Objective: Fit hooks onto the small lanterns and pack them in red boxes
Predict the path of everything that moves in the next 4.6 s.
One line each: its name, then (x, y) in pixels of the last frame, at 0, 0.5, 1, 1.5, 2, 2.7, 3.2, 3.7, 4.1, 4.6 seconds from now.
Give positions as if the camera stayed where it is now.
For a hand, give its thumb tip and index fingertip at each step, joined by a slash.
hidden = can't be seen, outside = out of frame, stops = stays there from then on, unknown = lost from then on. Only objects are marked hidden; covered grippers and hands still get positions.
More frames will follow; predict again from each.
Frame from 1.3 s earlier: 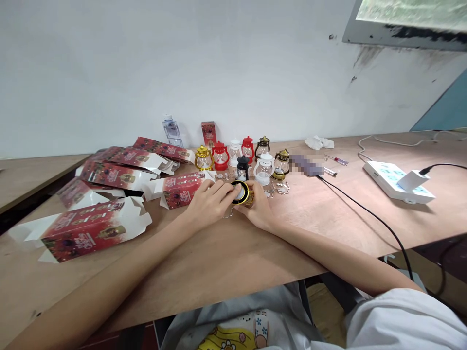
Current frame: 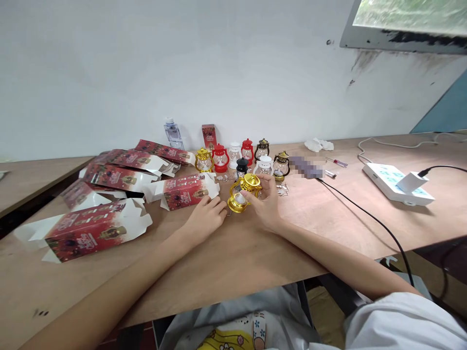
gold mini lantern: (243, 193) (238, 196) (241, 192) (243, 191) (233, 205) (228, 221) stops
thin wire hook: hidden hidden hidden hidden (212, 196) (210, 207) stops
left hand: (223, 212)/(222, 215) (221, 210)/(218, 214) (216, 212)/(214, 217) (216, 213)/(216, 215) (209, 179)/(205, 188) (214, 192)/(212, 200) (215, 191)/(212, 199) (214, 190)/(211, 197) (213, 191)/(205, 199) (209, 190)/(209, 196)
right hand: (241, 191)/(255, 179) (232, 202)/(241, 185) (233, 200)/(243, 183) (234, 199)/(245, 183) (228, 213)/(231, 194) (225, 234)/(226, 214) (225, 234)/(227, 214) (224, 232)/(224, 212) stops

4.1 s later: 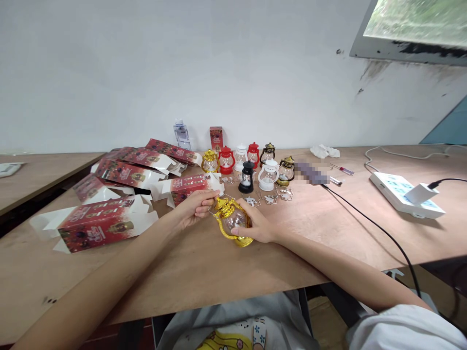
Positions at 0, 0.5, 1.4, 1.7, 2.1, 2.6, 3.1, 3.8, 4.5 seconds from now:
gold mini lantern: (233, 221) (234, 220) (235, 221) (234, 221) (231, 226) (233, 208) (238, 202) stops
red lantern box: (190, 189) (190, 189) (190, 189) (190, 189) (190, 189) (190, 189) (195, 188) (202, 198) (210, 211)
thin wire hook: (215, 206) (216, 204) (216, 206) (211, 205) (215, 207) (231, 206) (237, 206) hidden hidden
left hand: (219, 192)/(211, 199) (215, 191)/(214, 197) (214, 192)/(211, 197) (211, 187)/(211, 194) (224, 192)/(214, 202) (219, 189)/(223, 194) (209, 198)/(201, 172) (205, 213)/(195, 213) (211, 224)/(209, 223)
right hand: (229, 232)/(229, 213) (228, 230)/(229, 211) (233, 227)/(228, 211) (232, 230)/(227, 211) (230, 235)/(229, 218) (228, 220)/(232, 196) (249, 215)/(247, 182) (234, 224)/(219, 211) (233, 227)/(228, 232)

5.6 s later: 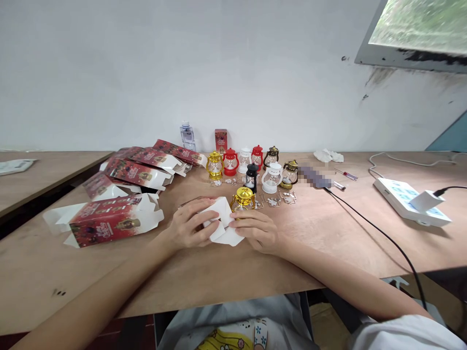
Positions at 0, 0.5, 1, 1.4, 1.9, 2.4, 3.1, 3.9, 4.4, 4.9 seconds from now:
gold mini lantern: (244, 203) (244, 203) (244, 203) (244, 203) (244, 203) (244, 203) (235, 203) (246, 186) (227, 158) (218, 164)
red lantern box: (217, 219) (207, 210) (206, 206) (205, 202) (213, 201) (218, 182) (202, 188) (211, 195) (216, 202) (216, 203)
left hand: (216, 232)/(216, 227) (218, 224)/(220, 232) (217, 227)/(226, 220) (221, 228)/(224, 237) (224, 233)/(223, 229) unknown
right hand: (242, 232)/(233, 238) (231, 223)/(236, 229) (227, 225)/(240, 231) (231, 223)/(238, 225) (235, 227)/(233, 209) (231, 239)/(222, 250) (236, 210)/(239, 185) (254, 180)/(262, 154) (231, 157)/(241, 125) (223, 176)/(216, 151)

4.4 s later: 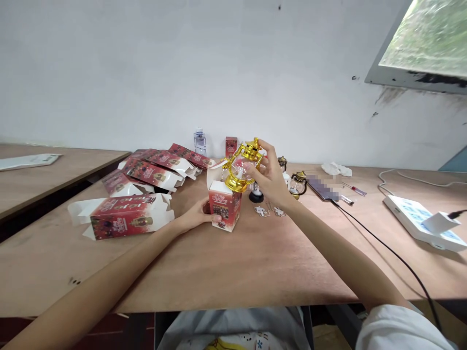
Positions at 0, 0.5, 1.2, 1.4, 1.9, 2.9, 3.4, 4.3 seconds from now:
gold mini lantern: (243, 165) (236, 171) (234, 178) (237, 172) (239, 173) (232, 201) stops
red lantern box: (225, 206) (225, 208) (226, 213) (227, 211) (227, 210) (229, 217) (230, 217) (232, 224)
left hand: (224, 218)/(225, 200) (224, 220)/(225, 200) (223, 221)/(228, 202) (222, 221)/(228, 204) (221, 221)/(229, 204) (222, 228)/(229, 215) (221, 206)/(227, 205) (226, 203)/(234, 196)
right hand: (245, 165)/(256, 136) (237, 182)/(233, 158) (238, 176)/(241, 144) (243, 166)/(245, 144) (244, 169)/(246, 149) (234, 206)/(229, 196) (232, 208)/(228, 201) (235, 202)/(226, 167)

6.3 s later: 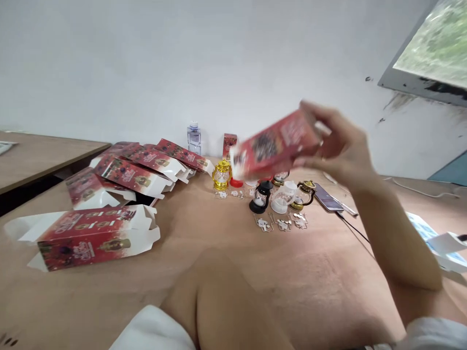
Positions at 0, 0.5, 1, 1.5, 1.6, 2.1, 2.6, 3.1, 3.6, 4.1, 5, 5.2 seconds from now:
red lantern box: (276, 145) (247, 141) (243, 148) stops
black mini lantern: (260, 197) (260, 197) (260, 197) (263, 200) (263, 203) (235, 242) (222, 221) (221, 216) (221, 217) (223, 219) (225, 226) (226, 222)
thin wire hook: (264, 223) (264, 223) (264, 223) (264, 223) (264, 223) hidden hidden hidden (249, 224) (250, 230) (250, 226) (250, 224)
white battery cover and button cells: (263, 225) (263, 225) (263, 225) (263, 225) (263, 225) hidden hidden hidden (246, 236) (248, 246) stops
right hand: (287, 164)/(292, 108) (248, 141)/(246, 129) unknown

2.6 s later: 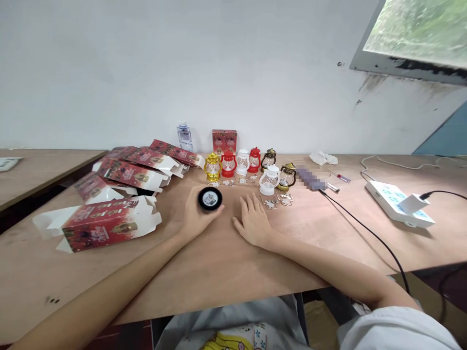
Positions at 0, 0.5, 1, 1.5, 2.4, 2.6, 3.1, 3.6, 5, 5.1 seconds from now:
black mini lantern: (209, 199) (209, 196) (209, 198) (211, 200) (214, 205) (214, 203) (218, 204) stops
left hand: (222, 203)/(211, 191) (220, 201)/(209, 190) (217, 201)/(212, 191) (218, 204)/(214, 193) (220, 209)/(217, 197) (218, 208)/(217, 194) (219, 211)/(219, 195) stops
right hand: (234, 217)/(240, 200) (231, 223)/(224, 208) (235, 214)/(235, 213) (238, 212)/(234, 213) (239, 212)/(236, 210) (237, 212)/(240, 209) (239, 212)/(239, 213) (241, 210)/(241, 210) (237, 213)/(234, 213) (238, 213)/(234, 213)

